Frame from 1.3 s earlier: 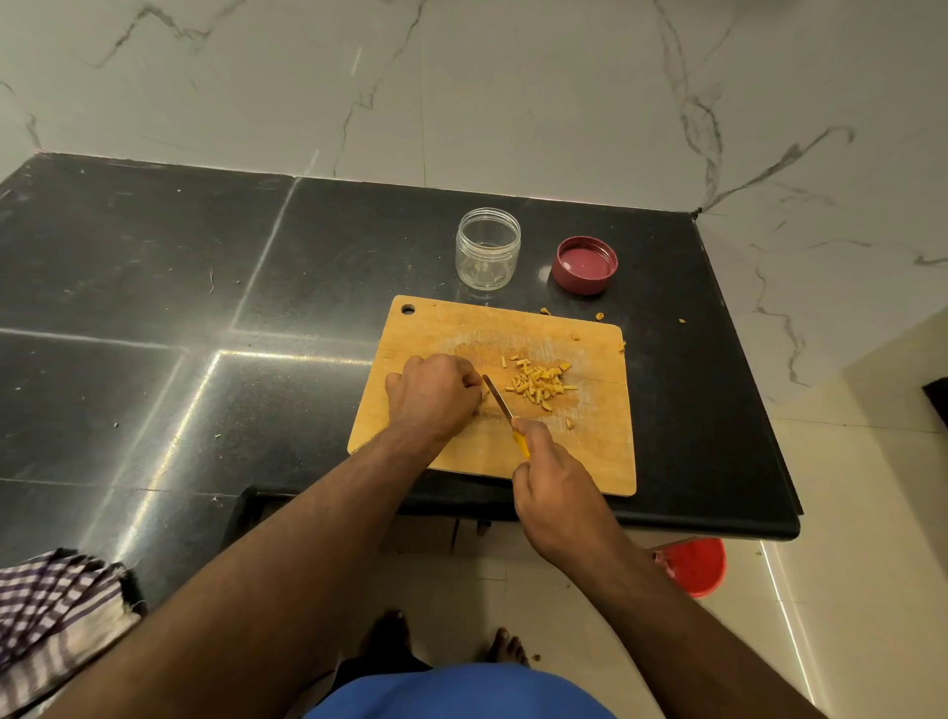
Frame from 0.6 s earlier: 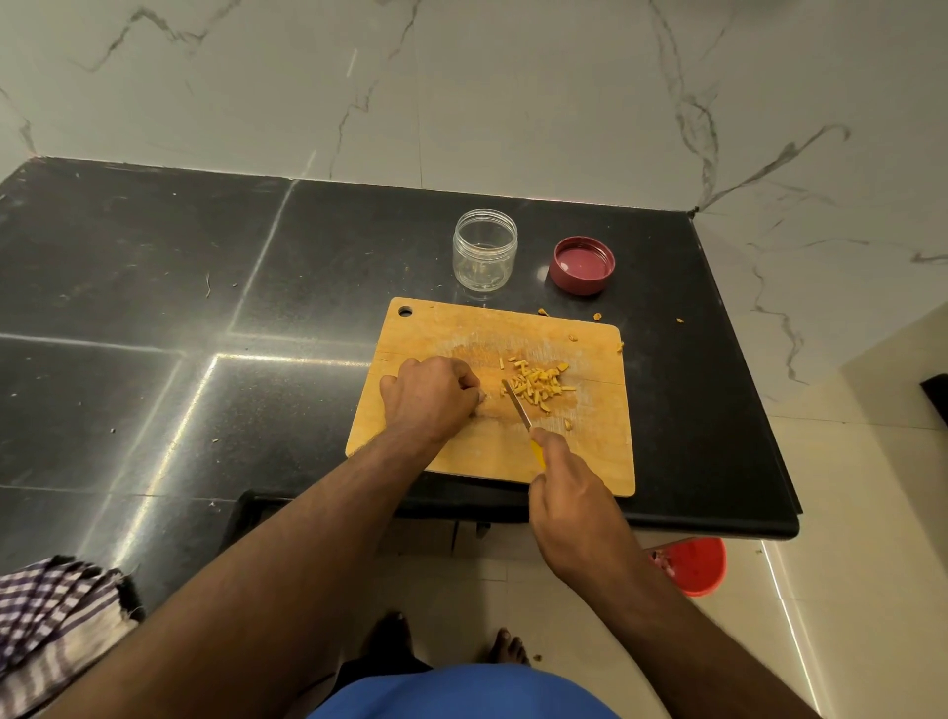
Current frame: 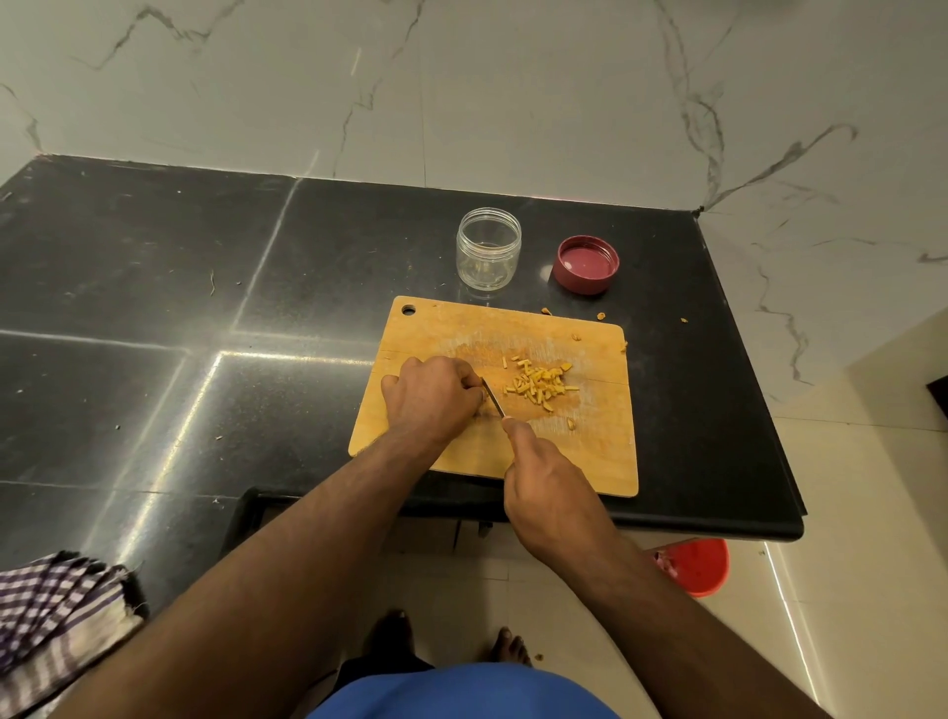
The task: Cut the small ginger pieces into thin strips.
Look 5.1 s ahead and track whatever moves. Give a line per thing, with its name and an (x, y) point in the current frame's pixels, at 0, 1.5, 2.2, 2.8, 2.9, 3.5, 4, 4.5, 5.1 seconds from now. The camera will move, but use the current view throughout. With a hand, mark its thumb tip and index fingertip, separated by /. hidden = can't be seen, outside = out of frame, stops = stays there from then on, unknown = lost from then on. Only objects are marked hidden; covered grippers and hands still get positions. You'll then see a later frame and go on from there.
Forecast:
yellow-handled knife: (508, 424) (526, 430) (524, 440) (508, 426) (515, 439) (519, 439) (542, 418) (509, 429) (506, 426)
right hand: (513, 452)/(502, 410) (529, 466)/(520, 422) (529, 474)/(519, 432) (514, 458)/(505, 413) (520, 471)/(511, 426) (527, 466)/(518, 423) (542, 451)/(538, 408) (514, 459)/(506, 416) (510, 455)/(502, 414)

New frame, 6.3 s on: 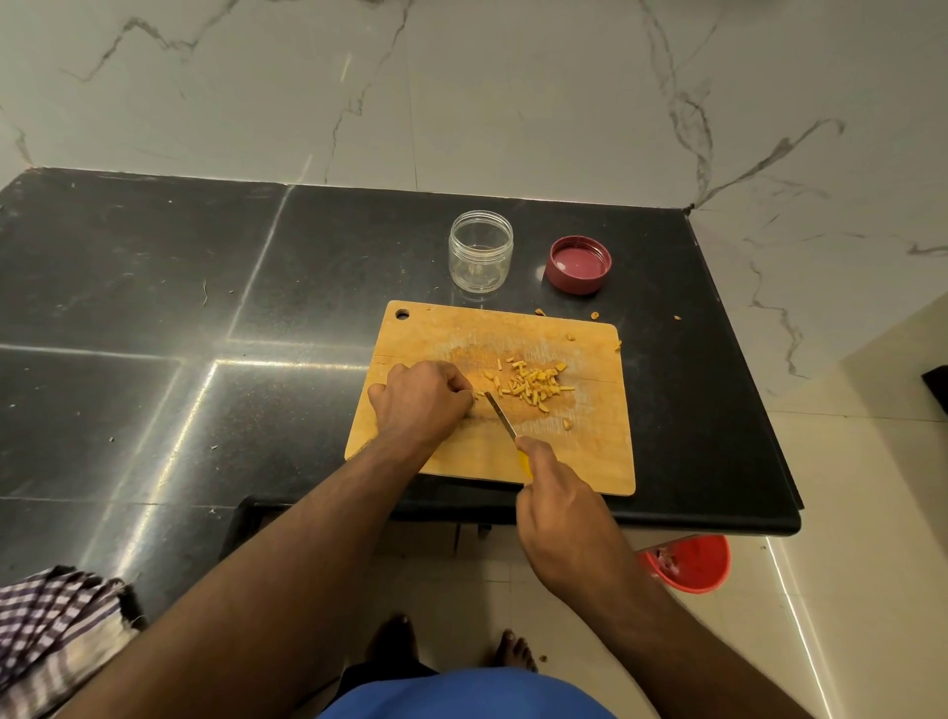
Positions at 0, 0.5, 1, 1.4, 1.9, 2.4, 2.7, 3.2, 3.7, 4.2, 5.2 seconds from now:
yellow-handled knife: (517, 442) (499, 428) (530, 443) (531, 438) (526, 428) (525, 433) (534, 433) (540, 440) (542, 442) (528, 436) (511, 425)
round ginger slice: hidden hidden hidden (418, 405) (418, 405) (418, 405) (416, 406) (433, 390) (476, 385) (478, 389) (484, 397)
left hand: (464, 386)/(466, 387) (465, 387)/(466, 391) (443, 377)/(452, 372) (414, 379)/(423, 369) (410, 381)/(424, 373) (413, 395)/(419, 380) (418, 405)/(419, 392) (433, 385)/(441, 377) (477, 377)/(485, 358) (481, 385)/(479, 369) (478, 388)/(481, 383)
right hand: (518, 474)/(510, 429) (505, 457)/(496, 416) (532, 474)/(522, 428) (533, 473)/(528, 427) (527, 461)/(524, 415) (529, 468)/(521, 423) (540, 470)/(533, 425) (545, 472)/(539, 428) (547, 472)/(539, 429) (534, 467)/(526, 421) (515, 456)/(506, 413)

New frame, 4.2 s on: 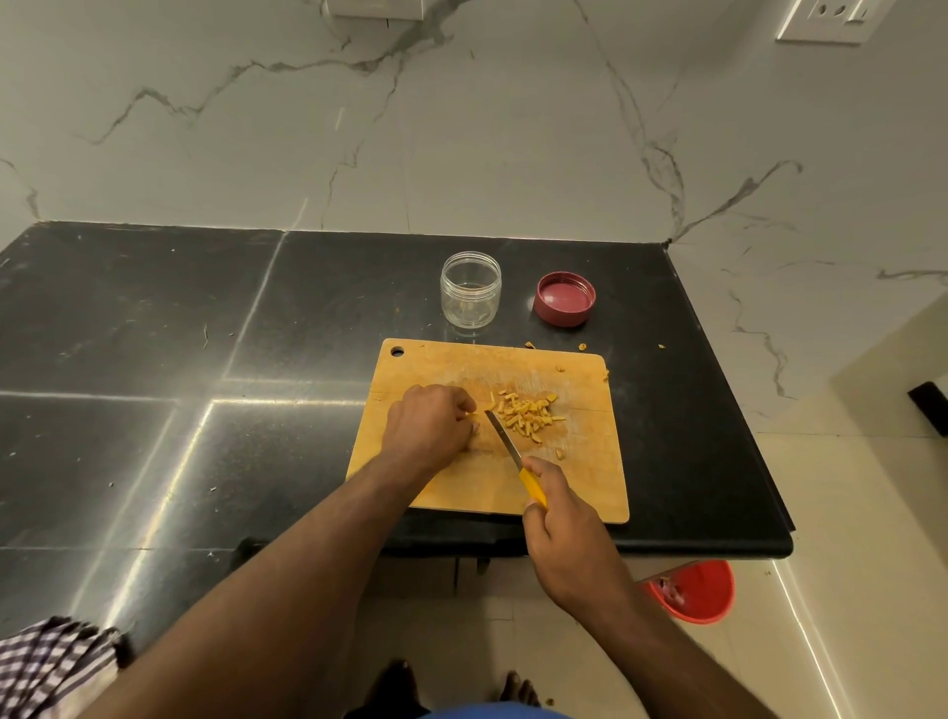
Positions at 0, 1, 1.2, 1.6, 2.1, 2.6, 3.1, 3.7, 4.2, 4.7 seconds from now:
yellow-handled knife: (521, 467) (505, 457) (502, 455) (521, 462) (504, 457) (530, 464) (519, 462) (536, 445) (528, 450) (538, 436)
left hand: (475, 418)/(473, 402) (472, 421)/(475, 416) (474, 421)/(474, 416) (472, 420)/(470, 409) (472, 421)/(473, 416) (474, 423)/(472, 414) (473, 419)/(483, 396) (473, 420)/(474, 399) (474, 425)/(472, 403) (488, 406)/(506, 398)
right hand: (528, 498)/(519, 453) (510, 488)/(499, 445) (508, 486)/(498, 445) (522, 501)/(515, 454) (507, 483)/(500, 457) (532, 498)/(523, 467) (524, 488)/(517, 459) (541, 477)/(535, 444) (543, 473)/(532, 448) (551, 462)/(537, 434)

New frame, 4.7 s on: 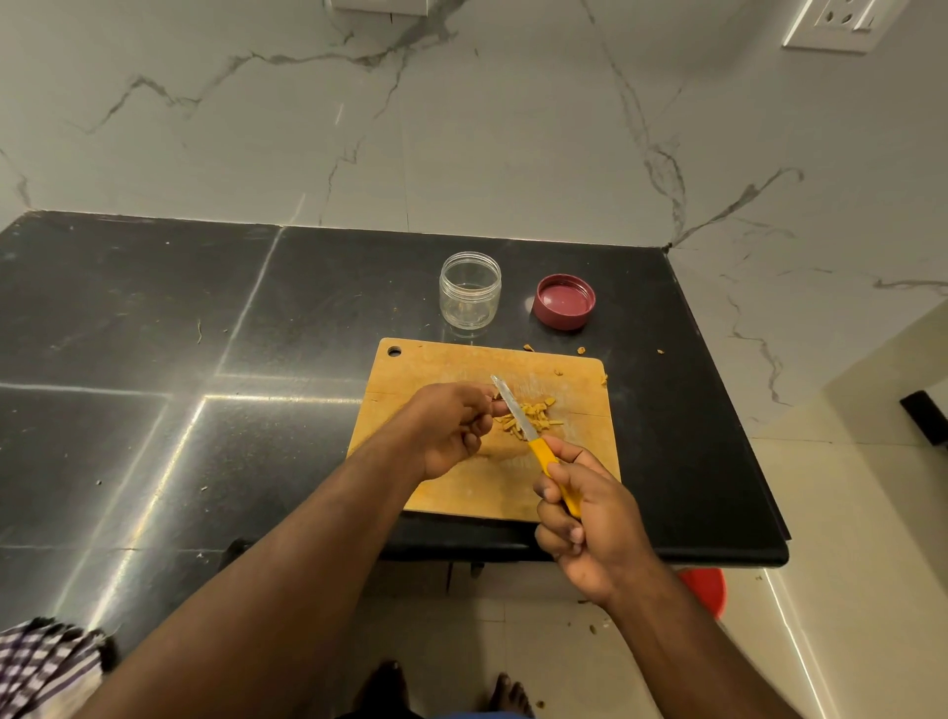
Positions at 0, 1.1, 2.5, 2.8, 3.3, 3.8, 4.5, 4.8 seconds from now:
yellow-handled knife: (536, 440) (548, 450) (497, 461) (506, 477) (506, 467) (499, 475) (517, 470) (522, 464)
left hand: (485, 409)/(504, 400) (463, 392)/(470, 384) (468, 423)/(467, 417) (469, 422)/(465, 418) (466, 426)/(466, 420) (466, 426)/(465, 428) (467, 424)/(476, 403) (470, 423)/(481, 396)
right hand: (549, 467)/(535, 439) (559, 486)/(550, 451) (499, 492)/(492, 460) (509, 510)/(501, 477) (509, 495)/(500, 459) (500, 510)/(491, 479) (521, 497)/(512, 463) (527, 496)/(517, 458)

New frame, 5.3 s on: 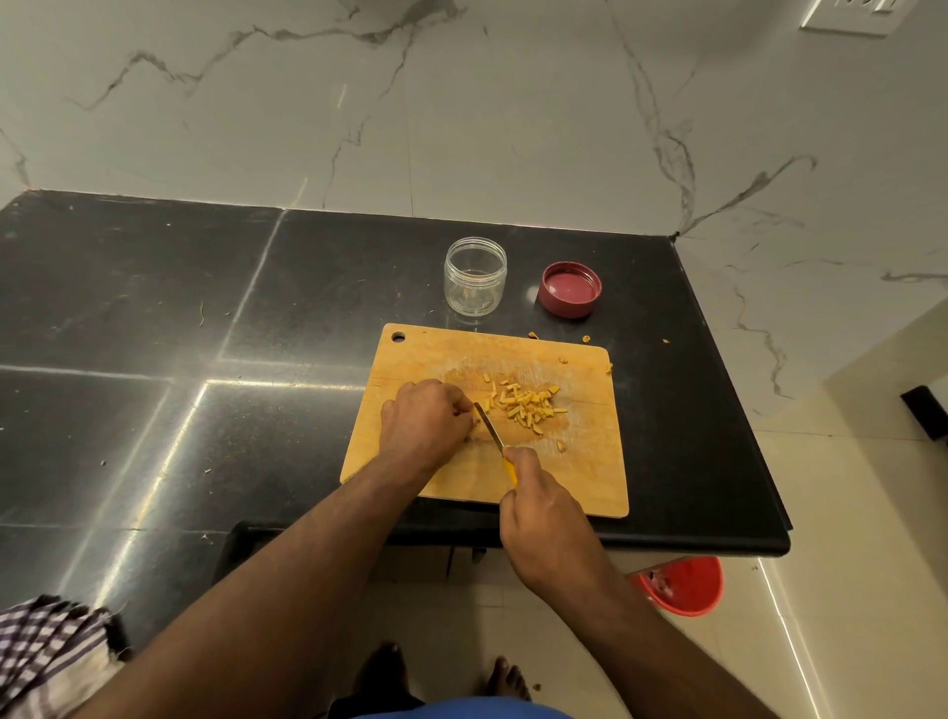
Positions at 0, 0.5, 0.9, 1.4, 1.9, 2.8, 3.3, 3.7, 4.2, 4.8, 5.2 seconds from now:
yellow-handled knife: (504, 452) (503, 461) (522, 457) (494, 447) (521, 458) (514, 468) (495, 452) (510, 476) (497, 463) (550, 454) (523, 469)
left hand: (468, 409)/(470, 405) (467, 410)/(470, 412) (469, 410)/(468, 404) (464, 408)/(468, 409) (465, 407)/(466, 405) (463, 409)/(466, 408) (461, 411)/(465, 412) (462, 405)/(464, 407) (413, 403)/(428, 396) (414, 407)/(426, 397) (418, 411)/(428, 405)
right hand: (507, 480)/(501, 443) (503, 494)/(497, 461) (526, 486)/(517, 449) (499, 482)/(491, 448) (523, 489)/(516, 450) (515, 501)/(506, 462) (499, 482)/(489, 448) (514, 505)/(503, 468) (509, 497)/(499, 454) (553, 490)/(549, 452) (529, 500)/(522, 462)

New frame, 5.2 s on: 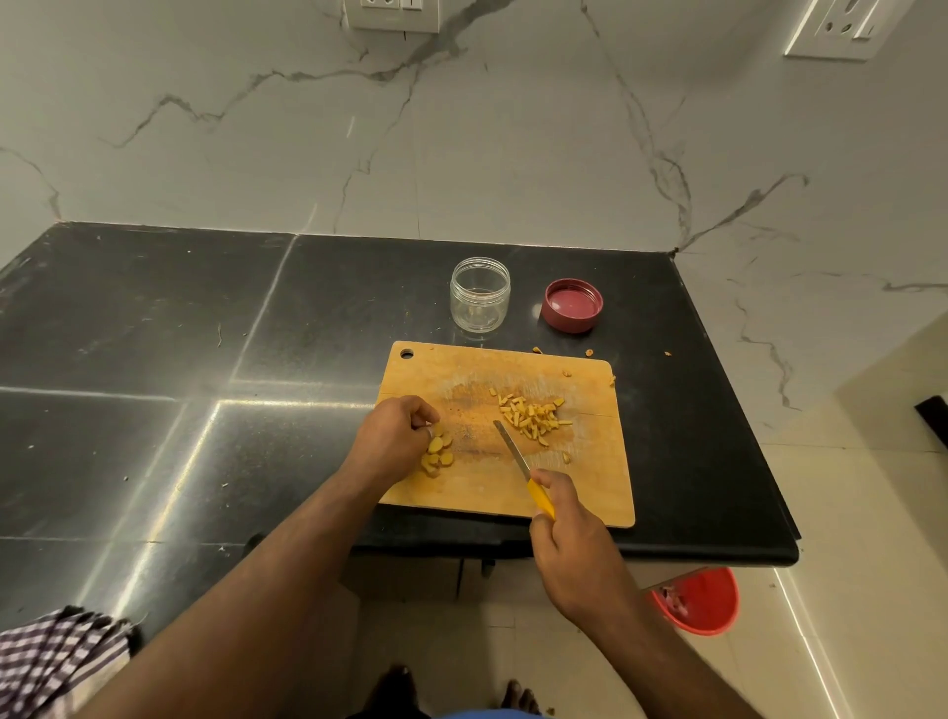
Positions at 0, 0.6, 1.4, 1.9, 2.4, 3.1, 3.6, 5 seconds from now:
yellow-handled knife: (529, 479) (541, 476) (529, 470) (510, 462) (530, 467) (506, 466) stops
round ginger slice: (431, 428) (485, 428) stops
left hand: (427, 425)/(436, 419) (476, 414)/(489, 410) (476, 425)/(476, 417) (473, 423)/(477, 420) (473, 424)/(474, 417) (473, 421)/(476, 421) stops
right hand: (536, 509)/(528, 472) (547, 505)/(538, 470) (534, 496)/(525, 459) (515, 490)/(506, 454) (532, 502)/(523, 464) (511, 505)/(502, 466) (515, 493)/(506, 457) (509, 506)/(500, 471)

